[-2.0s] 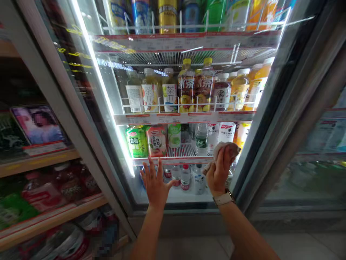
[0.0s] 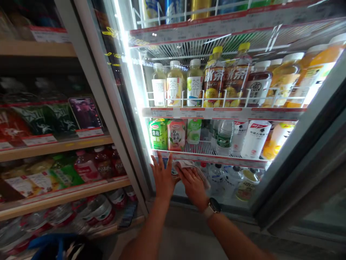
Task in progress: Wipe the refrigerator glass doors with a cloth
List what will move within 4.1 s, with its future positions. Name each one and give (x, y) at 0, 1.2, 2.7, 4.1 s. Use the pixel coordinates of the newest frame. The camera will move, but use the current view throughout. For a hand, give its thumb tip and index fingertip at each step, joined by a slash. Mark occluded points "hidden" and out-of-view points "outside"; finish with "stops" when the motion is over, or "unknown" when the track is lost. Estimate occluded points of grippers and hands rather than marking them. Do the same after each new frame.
pale wiping cloth: (188, 170) (205, 158) (226, 155) (260, 152)
right hand: (187, 180)/(176, 168) (199, 168)/(198, 153) (217, 165)/(222, 150) (246, 161)/(260, 145)

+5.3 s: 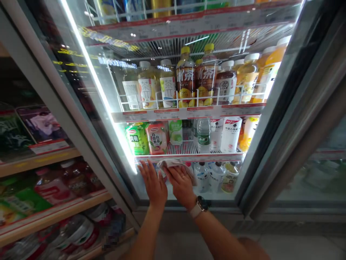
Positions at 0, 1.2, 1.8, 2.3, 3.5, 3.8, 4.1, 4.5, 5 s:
pale wiping cloth: (175, 170) (182, 162) (179, 167) (214, 150) (238, 148) (188, 159) (182, 161) (222, 151) (171, 174)
right hand: (174, 178)/(162, 168) (186, 171)/(173, 163) (177, 178)/(168, 166) (210, 161)/(210, 146) (226, 158)/(237, 141) (182, 170)/(179, 156) (184, 172)/(174, 162) (213, 162)/(220, 147) (170, 185)/(158, 176)

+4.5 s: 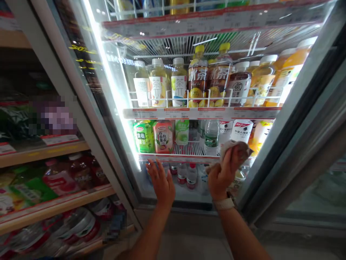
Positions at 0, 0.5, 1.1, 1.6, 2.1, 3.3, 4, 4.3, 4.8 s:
pale wiping cloth: (232, 154) (176, 174) (176, 175) (176, 177) (194, 162) (227, 156) (198, 169) (219, 167) (193, 168)
left hand: (168, 171)/(157, 161) (163, 178)/(159, 165) (41, 139)/(58, 125) (35, 120)/(17, 94) (181, 181)/(168, 160) (181, 177)/(170, 160) (173, 169)/(168, 160) stops
right hand: (222, 164)/(231, 149) (175, 185)/(163, 174) (176, 187)/(165, 179) (174, 187)/(164, 178) (192, 172)/(188, 159) (217, 167)/(224, 154) (199, 177)/(191, 168) (210, 174)/(215, 164) (196, 178)/(186, 167)

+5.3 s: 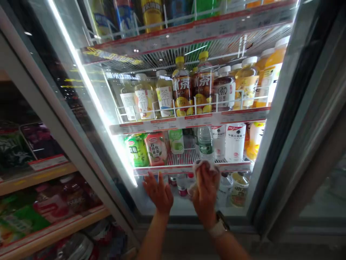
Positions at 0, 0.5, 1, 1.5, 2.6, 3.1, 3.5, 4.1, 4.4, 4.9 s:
pale wiping cloth: (205, 174) (236, 160) (187, 180) (211, 174) (217, 171) (188, 190) (235, 168) (198, 178) (215, 172) (204, 184)
left hand: (166, 184)/(159, 176) (166, 177)/(156, 169) (167, 179)/(157, 169) (169, 181)/(159, 172) stops
right hand: (201, 184)/(200, 170) (227, 173)/(234, 157) (186, 189)/(175, 177) (204, 183)/(205, 169) (213, 182)/(208, 165) (185, 201)/(171, 192) (224, 178)/(232, 162) (200, 190)/(189, 178) (212, 184)/(209, 170) (204, 194)/(192, 182)

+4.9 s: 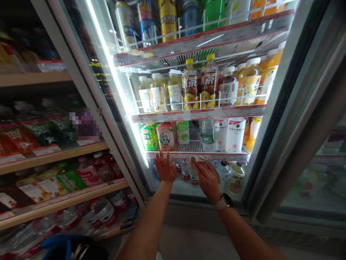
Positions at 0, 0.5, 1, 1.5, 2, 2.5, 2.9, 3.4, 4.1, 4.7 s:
pale wiping cloth: (202, 165) (199, 167) (223, 153) (194, 160) (193, 164) (200, 156) (192, 164) (221, 149) (211, 150) (186, 167)
right hand: (201, 174)/(192, 163) (197, 175)/(190, 164) (214, 163)/(218, 150) (195, 169)/(184, 159) (190, 172)/(183, 161) (200, 165)/(195, 155) (189, 172)/(182, 161) (216, 160)/(216, 147) (209, 161)/(206, 149) (185, 176)/(175, 168)

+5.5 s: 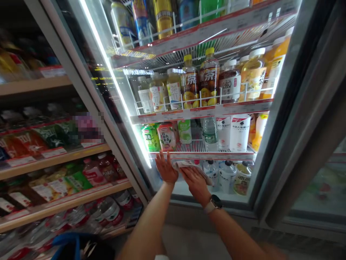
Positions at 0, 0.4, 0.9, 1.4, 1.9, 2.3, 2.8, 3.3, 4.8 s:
pale wiping cloth: (191, 169) (226, 147) (185, 168) (226, 145) (189, 167) (235, 145) (186, 168) (249, 143) (190, 167)
right hand: (191, 176)/(179, 169) (222, 160)/(221, 146) (188, 178)/(175, 168) (220, 158)/(220, 144) (191, 175)/(180, 168) (229, 158)/(230, 143) (188, 178)/(174, 170) (239, 156)/(245, 139) (193, 173)/(182, 167)

